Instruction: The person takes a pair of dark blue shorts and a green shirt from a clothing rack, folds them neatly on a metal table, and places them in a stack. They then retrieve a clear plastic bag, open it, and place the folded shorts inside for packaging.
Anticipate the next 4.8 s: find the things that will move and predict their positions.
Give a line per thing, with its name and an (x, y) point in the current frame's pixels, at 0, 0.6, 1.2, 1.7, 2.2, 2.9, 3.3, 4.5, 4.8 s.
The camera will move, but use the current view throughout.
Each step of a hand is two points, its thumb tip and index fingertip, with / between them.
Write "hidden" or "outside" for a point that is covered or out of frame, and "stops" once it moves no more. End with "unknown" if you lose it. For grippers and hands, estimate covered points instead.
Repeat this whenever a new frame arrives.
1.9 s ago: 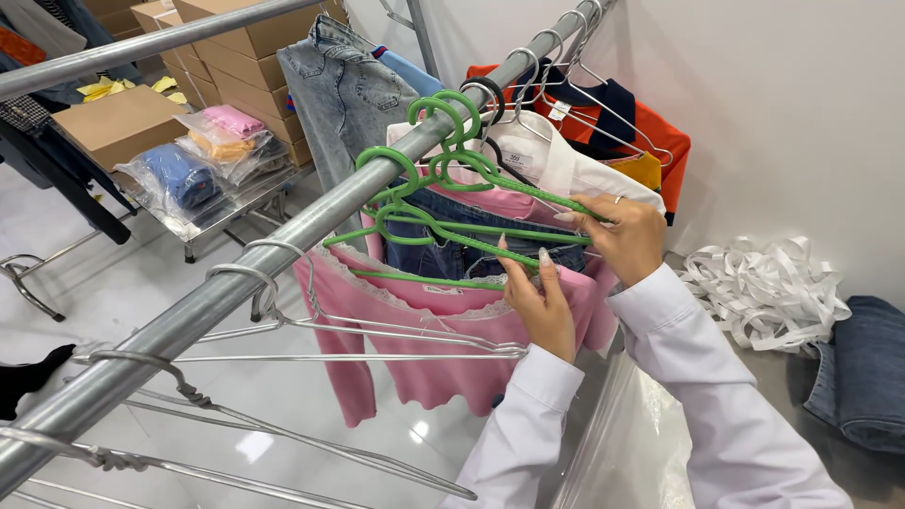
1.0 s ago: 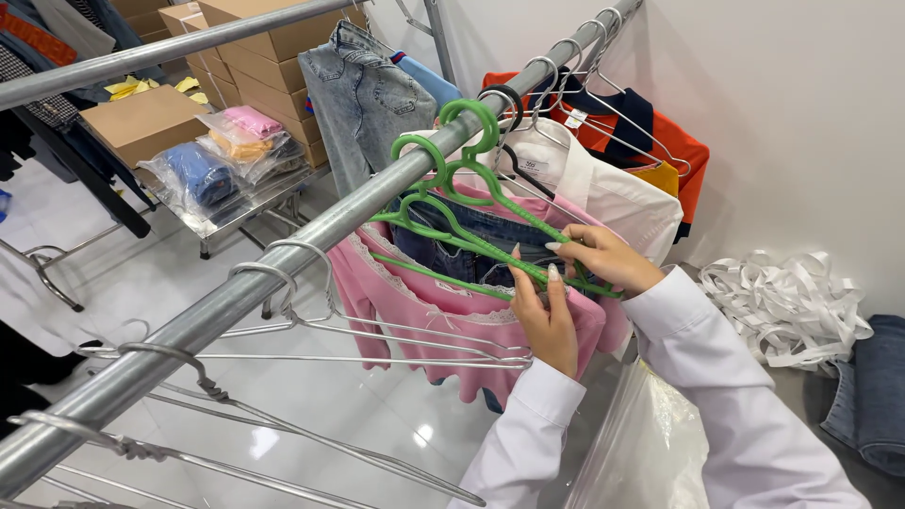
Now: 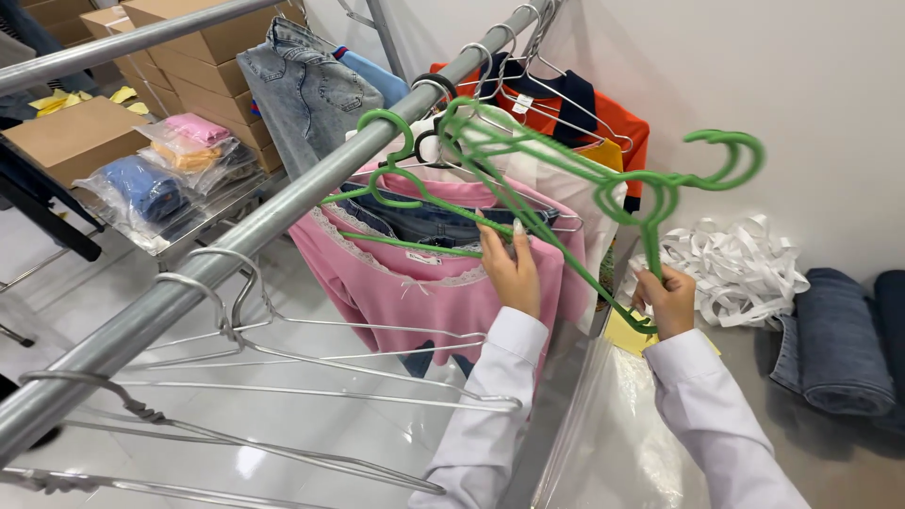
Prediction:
pair of green plastic hangers: (580, 205) (539, 239) (391, 325) (303, 371) (238, 453) outside outside outside hidden
bunch of silver wire hangers: (262, 389) (262, 389) (245, 465) (216, 490) (205, 501) outside outside hidden hidden
pink lace-trimmed top on green hanger: (424, 294) (427, 325) stops
left hand: (517, 232)/(479, 215) (492, 323)/(496, 309) (333, 427)/(372, 387) (324, 446)/(347, 428) (285, 493)/(304, 468) outside outside outside outside
right hand: (637, 270)/(644, 292) (592, 298)/(607, 328) (472, 365)/(461, 351) (386, 396)/(363, 370) (332, 495)/(293, 444) outside outside outside outside

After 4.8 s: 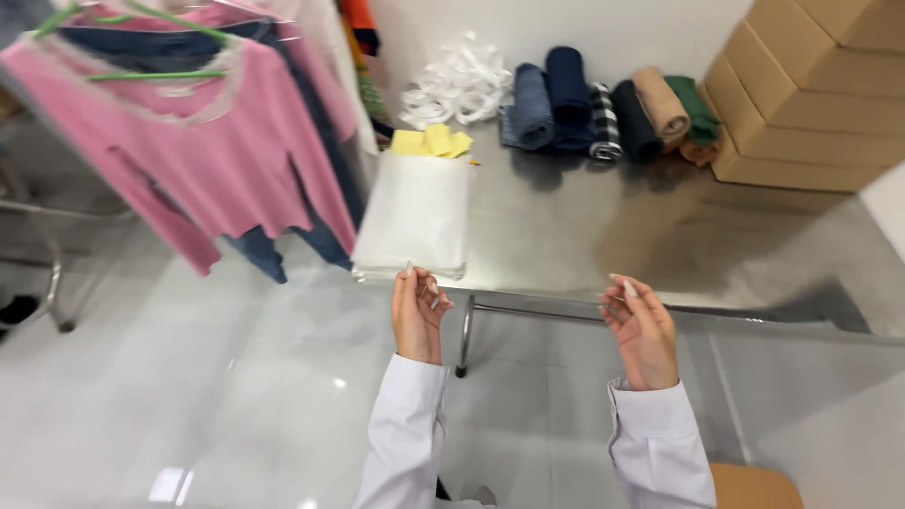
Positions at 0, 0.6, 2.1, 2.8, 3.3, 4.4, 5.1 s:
clear plastic bag: (416, 212) (416, 212) (416, 212) (416, 212) (422, 214) (571, 222) (597, 222)
left hand: (409, 272)/(423, 276) (449, 190)/(461, 197) (444, 195)/(444, 201) (379, 230)/(369, 218) (385, 223)/(381, 221) (547, 192)/(546, 206) (583, 225)/(560, 235)
right hand: (628, 294)/(618, 279) (671, 232)/(668, 231) (562, 189)/(559, 192) (508, 200)/(507, 204) (490, 206)/(488, 210) (603, 244)/(605, 239) (591, 228)/(587, 223)

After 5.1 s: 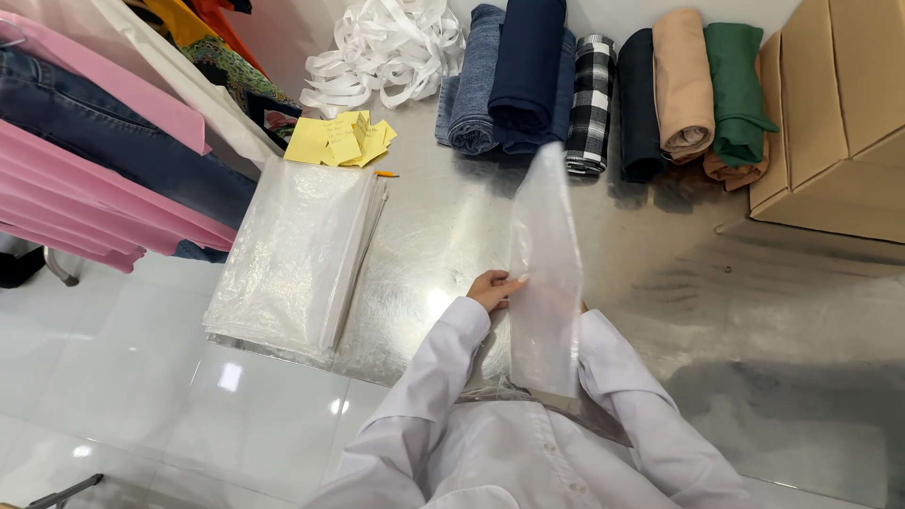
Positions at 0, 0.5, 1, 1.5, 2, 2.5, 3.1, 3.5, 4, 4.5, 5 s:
clear plastic bag: (544, 276) (551, 303) (500, 288) (431, 287) (430, 297) (440, 290) (463, 272) (454, 269) (460, 258) (433, 264) (431, 267)
left hand: (525, 278)/(504, 274) (487, 280)/(475, 283) (449, 280)/(446, 276) (327, 249)/(294, 223) (511, 270)/(502, 273) (521, 259)/(523, 260) (537, 194)/(536, 193) (500, 179)/(501, 178) (392, 155)/(395, 157) (493, 221)/(483, 229) (493, 256)/(483, 249)
right hand: (535, 284)/(537, 268) (519, 273)/(532, 250) (539, 254)/(537, 254) (528, 288)/(536, 286) (504, 322)/(510, 307) (534, 218)/(546, 215) (538, 199)/(536, 196) (510, 182)/(517, 192) (540, 266)/(551, 274) (524, 305)/(534, 307) (511, 316)/(521, 317)

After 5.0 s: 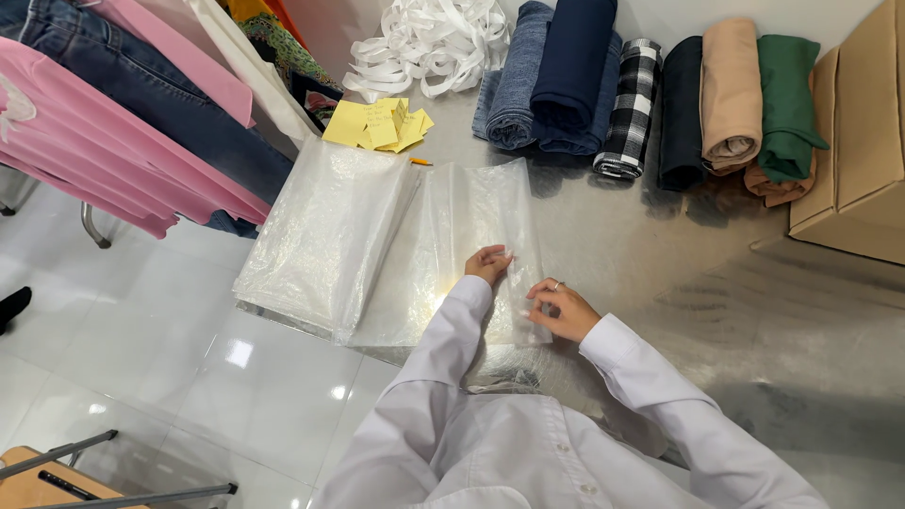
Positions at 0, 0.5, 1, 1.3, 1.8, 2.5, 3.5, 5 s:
clear plastic bag: (452, 257) (452, 260) (456, 259) (455, 260) (457, 260) (459, 257) (463, 260) (485, 232)
rolled dark blue shorts: (574, 61) (574, 61) (574, 61) (574, 61) (574, 61) (574, 61) (574, 61) (645, 107)
left hand: (514, 254)/(504, 247) (529, 254)/(527, 258) (530, 264)/(525, 263) (527, 267)/(524, 263) (525, 268)/(523, 266) (530, 262)/(520, 262) (518, 246)/(510, 249) (564, 215)/(551, 223)
right hand: (527, 314)/(538, 316) (522, 277)/(525, 261) (531, 271)/(532, 266) (533, 272)/(534, 267) (534, 282)/(531, 270) (532, 274)/(534, 263) (540, 253)/(542, 247) (692, 78)/(662, 87)

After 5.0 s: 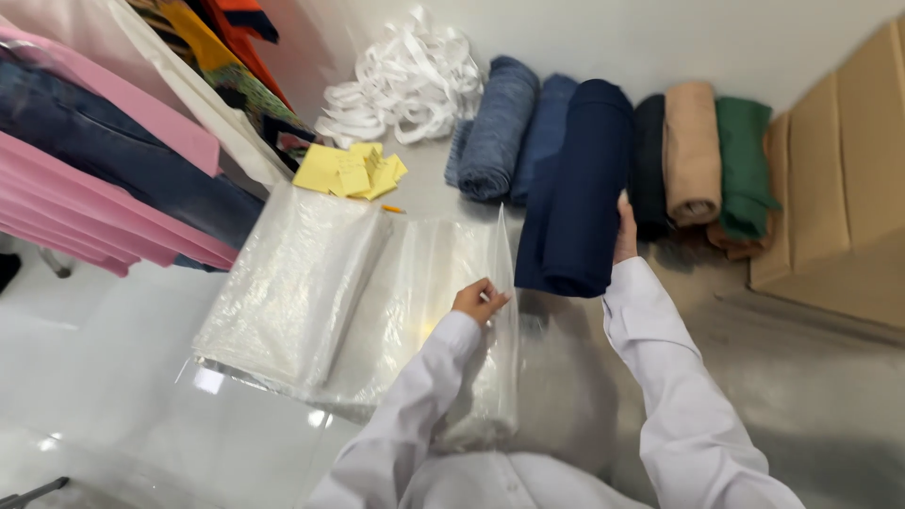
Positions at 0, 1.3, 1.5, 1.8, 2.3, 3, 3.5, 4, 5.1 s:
clear plastic bag: (431, 311) (434, 322) (432, 321) (432, 320) (434, 321) (436, 325) (441, 322) (475, 263) (486, 260)
rolled dark blue shorts: (583, 191) (561, 327) (562, 342) (581, 335) (573, 350) (576, 357) (523, 327) (549, 283) (544, 294)
left hand: (507, 296)/(495, 302) (519, 310)/(514, 316) (505, 301)/(498, 311) (504, 319)/(507, 302) (521, 336)/(514, 302) (509, 322)/(532, 298) (555, 339)/(564, 318) (564, 340)/(559, 311) (531, 352)/(536, 351)
right hand: (613, 185)/(592, 182) (573, 327)/(565, 322) (564, 349)/(564, 322) (598, 333)/(587, 324) (594, 354)/(582, 350) (577, 358)/(568, 329) (531, 332)/(525, 324) (569, 289)/(558, 282) (571, 277)/(564, 276)

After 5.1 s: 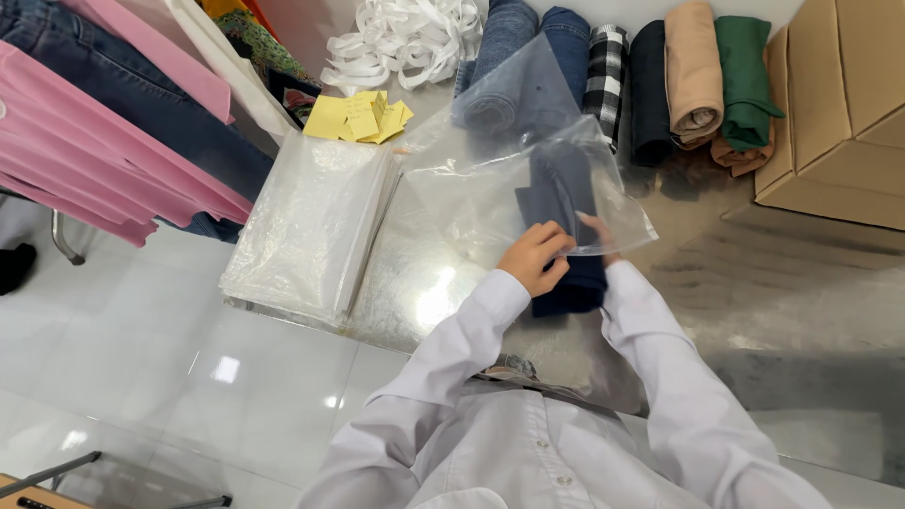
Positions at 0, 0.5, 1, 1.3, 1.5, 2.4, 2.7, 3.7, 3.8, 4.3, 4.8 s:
clear plastic bag: (516, 170) (513, 167) (518, 170) (551, 192) (565, 219) (558, 309) (548, 309) (533, 296) (532, 289) (527, 280) (525, 281)
rolled dark blue shorts: (566, 226) (564, 203) (555, 200) (550, 197) (552, 210) (549, 295) (546, 280) (521, 215) (518, 207) (514, 195) (509, 193)
left hand: (564, 256)/(570, 254) (534, 258)/(534, 237) (510, 267)/(504, 261) (531, 300)/(526, 291) (515, 317)/(508, 310) (493, 368)/(485, 363) (477, 342)/(472, 348) (478, 333)/(463, 335) (478, 331)/(465, 333) (467, 322)/(454, 328) (463, 323)/(448, 330)
right hand: (592, 207)/(584, 208) (583, 209)/(575, 193) (580, 184)/(575, 173) (559, 178)/(552, 176) (558, 191)/(556, 189) (538, 274)/(556, 306) (533, 264)/(540, 275) (512, 195)/(505, 199) (509, 187)/(505, 195) (500, 177)/(518, 195) (503, 182)/(510, 190)

